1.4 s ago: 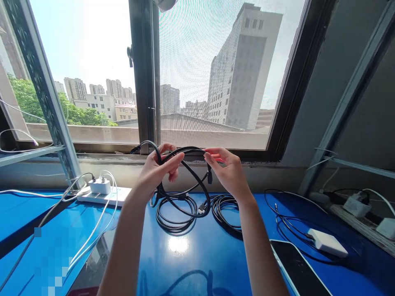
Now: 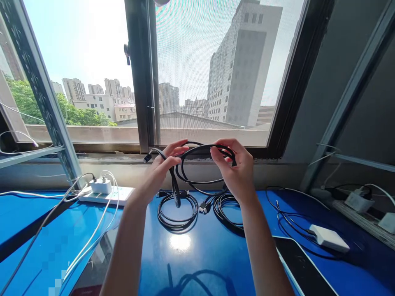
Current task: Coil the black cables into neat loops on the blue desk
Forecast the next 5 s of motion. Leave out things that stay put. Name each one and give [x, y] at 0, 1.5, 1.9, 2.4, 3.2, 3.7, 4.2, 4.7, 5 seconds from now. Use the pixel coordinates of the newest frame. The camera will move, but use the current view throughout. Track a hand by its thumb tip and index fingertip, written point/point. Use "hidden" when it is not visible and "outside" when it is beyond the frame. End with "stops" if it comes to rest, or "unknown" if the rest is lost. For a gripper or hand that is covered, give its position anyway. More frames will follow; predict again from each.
thick black HDMI cable: [194, 167] [163, 166] [159, 164] [155, 159] [171, 170] [175, 168] [171, 187] [175, 189] [175, 186]
left hand: [181, 158]/[189, 141] [156, 137]/[138, 142] [130, 129]/[129, 132] [112, 128]/[104, 136] [175, 144]/[166, 134] [185, 155]/[175, 148] [186, 173]/[185, 155] [186, 177]/[186, 166] [176, 174]/[177, 166]
right hand: [209, 149]/[210, 148] [215, 154]/[216, 158] [198, 162]/[202, 166] [213, 154]/[211, 158] [201, 152]/[200, 153] [193, 164]/[178, 151] [190, 166]/[176, 161] [201, 181]/[202, 176] [210, 207]/[206, 197]

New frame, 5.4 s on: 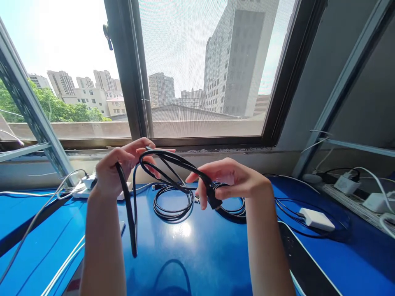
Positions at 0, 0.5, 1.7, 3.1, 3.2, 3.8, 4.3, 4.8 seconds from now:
thick black HDMI cable: [165, 177] [162, 178] [166, 197] [163, 185] [161, 185] [158, 194] [160, 185] [164, 193]
left hand: [143, 146]/[133, 170] [152, 137]/[160, 150] [158, 155]/[166, 173] [154, 139]/[173, 148] [145, 137]/[175, 141] [153, 147]/[162, 133] [138, 144]/[154, 127] [153, 156]/[154, 155]
right hand: [213, 199]/[187, 188] [198, 203]/[192, 186] [216, 227]/[207, 202] [186, 170]/[183, 172] [188, 157]/[182, 162] [174, 152]/[172, 134] [178, 152]/[175, 150] [164, 163]/[167, 173]

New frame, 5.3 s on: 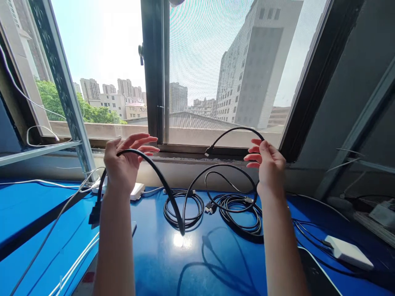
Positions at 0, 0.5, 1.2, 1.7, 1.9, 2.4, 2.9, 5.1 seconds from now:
thick black HDMI cable: [194, 181] [207, 185] [210, 184] [198, 211] [190, 215] [167, 197] [173, 205] [192, 189]
left hand: [123, 135]/[149, 137] [154, 132]/[174, 175] [214, 158]/[214, 147] [216, 165]/[220, 160] unknown
right hand: [260, 134]/[248, 143] [265, 137]/[259, 144] [234, 144]/[214, 143] [195, 165]/[183, 160] [185, 170]/[175, 173] [187, 174]/[183, 183] [182, 182]/[168, 207] unknown

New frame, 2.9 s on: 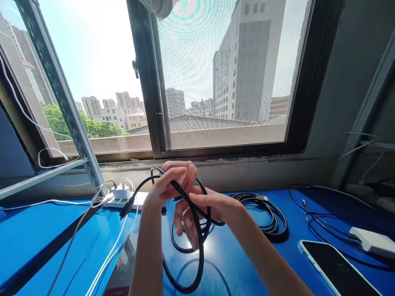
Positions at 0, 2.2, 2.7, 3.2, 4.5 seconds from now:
thick black HDMI cable: [184, 214] [201, 194] [202, 189] [203, 184] [198, 180]
left hand: [189, 166]/[179, 185] [197, 162]/[196, 165] unknown

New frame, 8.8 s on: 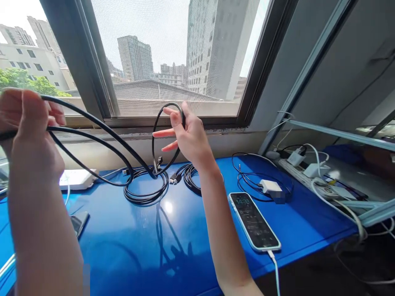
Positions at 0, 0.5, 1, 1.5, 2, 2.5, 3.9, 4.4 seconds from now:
thick black HDMI cable: [127, 146] [134, 154] [132, 151] [119, 163] [119, 164] [123, 172] [159, 126] [151, 127]
right hand: [167, 112]/[174, 93] [216, 105]/[205, 110] [237, 110]/[228, 112] [151, 117]/[143, 101] [111, 142]/[116, 130] [149, 112]/[153, 135] [148, 115]/[144, 94] [144, 113]/[135, 99]

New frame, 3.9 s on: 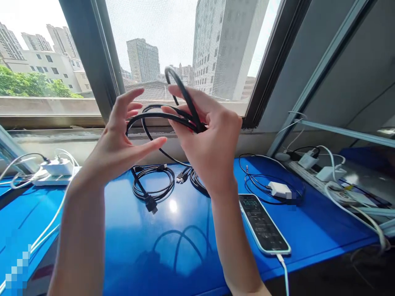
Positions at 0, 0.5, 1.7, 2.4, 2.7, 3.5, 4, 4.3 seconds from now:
thick black HDMI cable: [170, 125] [163, 126] [161, 127] [166, 114] [162, 129] [148, 135] [155, 138] [157, 135]
left hand: [168, 141]/[148, 95] [153, 119]/[144, 131] [183, 141]/[191, 163] [136, 111]/[145, 122] [149, 117]/[145, 132] [121, 104]/[119, 132] [132, 104]/[144, 109] [154, 112]/[151, 130]
right hand: [161, 114]/[157, 94] [158, 111]/[150, 99] [141, 122]/[136, 98] [167, 115]/[181, 92] [168, 109]/[166, 89] [154, 114]/[150, 106] [163, 111]/[157, 108] [168, 106]/[175, 105]

